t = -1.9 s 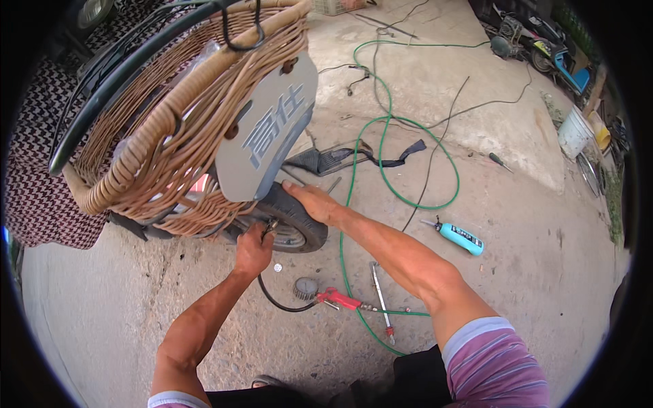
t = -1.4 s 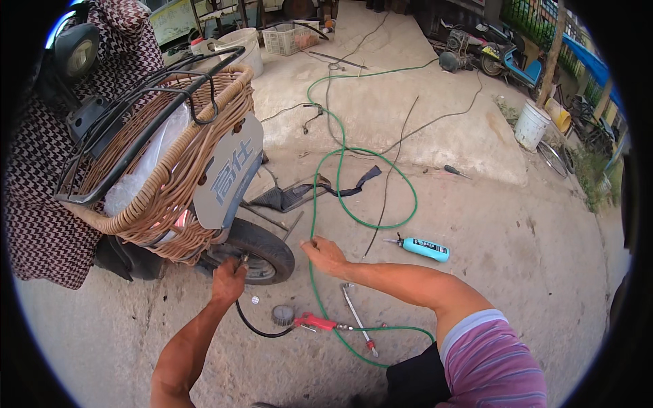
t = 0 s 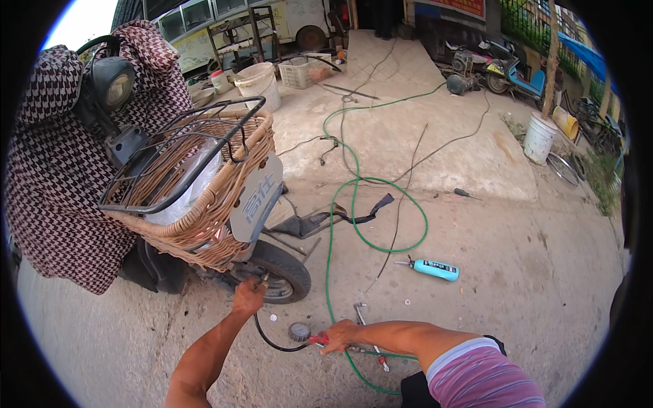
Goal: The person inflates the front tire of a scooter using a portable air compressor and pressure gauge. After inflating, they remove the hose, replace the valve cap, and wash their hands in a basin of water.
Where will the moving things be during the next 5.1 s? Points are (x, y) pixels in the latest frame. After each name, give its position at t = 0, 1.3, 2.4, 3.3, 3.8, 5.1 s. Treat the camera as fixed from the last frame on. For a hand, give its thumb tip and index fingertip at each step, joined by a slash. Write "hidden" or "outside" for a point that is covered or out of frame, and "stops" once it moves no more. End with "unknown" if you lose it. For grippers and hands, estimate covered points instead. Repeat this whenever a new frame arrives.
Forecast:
scooter with wicker basket: (168, 209) (168, 209) (194, 227) (185, 224) (180, 214) (180, 218)
right hand: (326, 354)/(338, 343) (330, 346)/(344, 334) (275, 257)/(278, 264) (300, 247)/(307, 244) (280, 122)/(281, 93) (323, 356)/(339, 340)

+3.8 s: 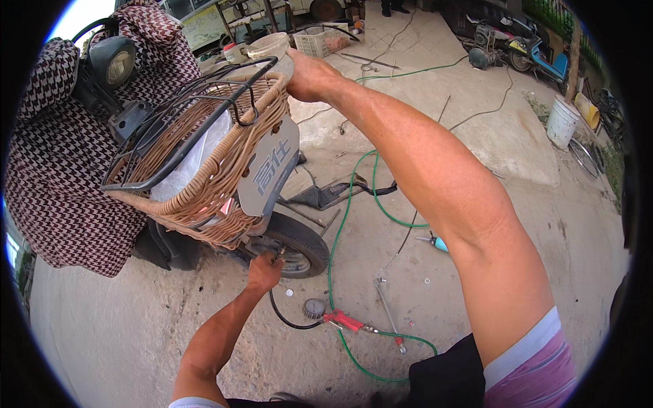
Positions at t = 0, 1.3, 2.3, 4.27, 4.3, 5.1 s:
red tire inflator with gauge and black hose: (339, 317) (333, 317) (331, 312) (341, 297) stops
left hand: (282, 260)/(275, 262) (284, 260)/(277, 260) (282, 259)/(273, 261) (277, 262)/(280, 242) stops
right hand: (294, 88)/(294, 58) (337, 334)/(353, 318) (340, 326)/(348, 309) (351, 313)/(358, 288) stops

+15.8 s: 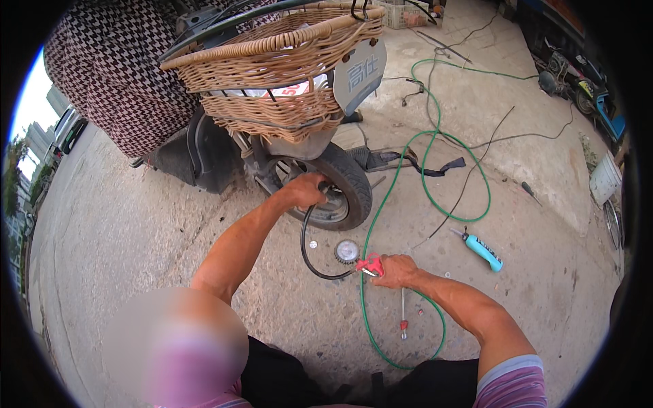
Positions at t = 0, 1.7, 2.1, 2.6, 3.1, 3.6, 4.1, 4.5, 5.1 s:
red tire inflator with gauge and black hose: (370, 265) (371, 263) (372, 265) (375, 267) (445, 242) (468, 246) (462, 255) hidden hidden
scooter with wicker basket: (252, 90) (252, 90) (252, 90) (252, 90) (252, 90) (252, 90) (252, 90) (252, 90) (254, 108)
small valve cap: hidden hidden hidden hidden hidden hidden hidden (337, 293) (311, 254)
left hand: (326, 201)/(330, 184) (325, 199)/(330, 184) (325, 199)/(330, 184) (325, 201)/(326, 176) (324, 263)/(325, 254) (315, 269)/(313, 266) (328, 307)/(335, 302) (330, 293)/(332, 290) (310, 260)/(309, 256)

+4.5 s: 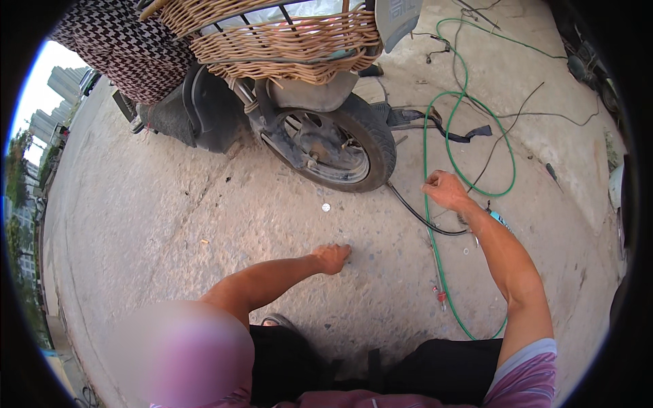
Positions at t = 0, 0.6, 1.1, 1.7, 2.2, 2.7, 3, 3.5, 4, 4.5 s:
scooter with wicker basket: (260, 53) (246, 57) (232, 54) (238, 21) (234, 19) (227, 20) (233, 18) (231, 4) stops
small valve cap: (348, 259) (322, 217) (319, 183) (321, 177) (324, 167) (325, 165) hidden hidden hidden hidden
left hand: (340, 259)/(342, 255) (320, 224)/(319, 220) (314, 187)/(319, 181) (322, 178)/(322, 172) (319, 174)/(322, 167) (327, 165)/(323, 175) (326, 156)/(326, 165) (327, 149)/(328, 156) (333, 150)/(334, 153) (332, 150)/(332, 158)
right hand: (423, 186)/(429, 182) (370, 152)/(394, 128) (367, 156)/(392, 139) (366, 158)/(391, 142) (366, 158)/(393, 145) (365, 157)/(392, 144) (366, 158)/(392, 144) (361, 158)/(386, 143) stops

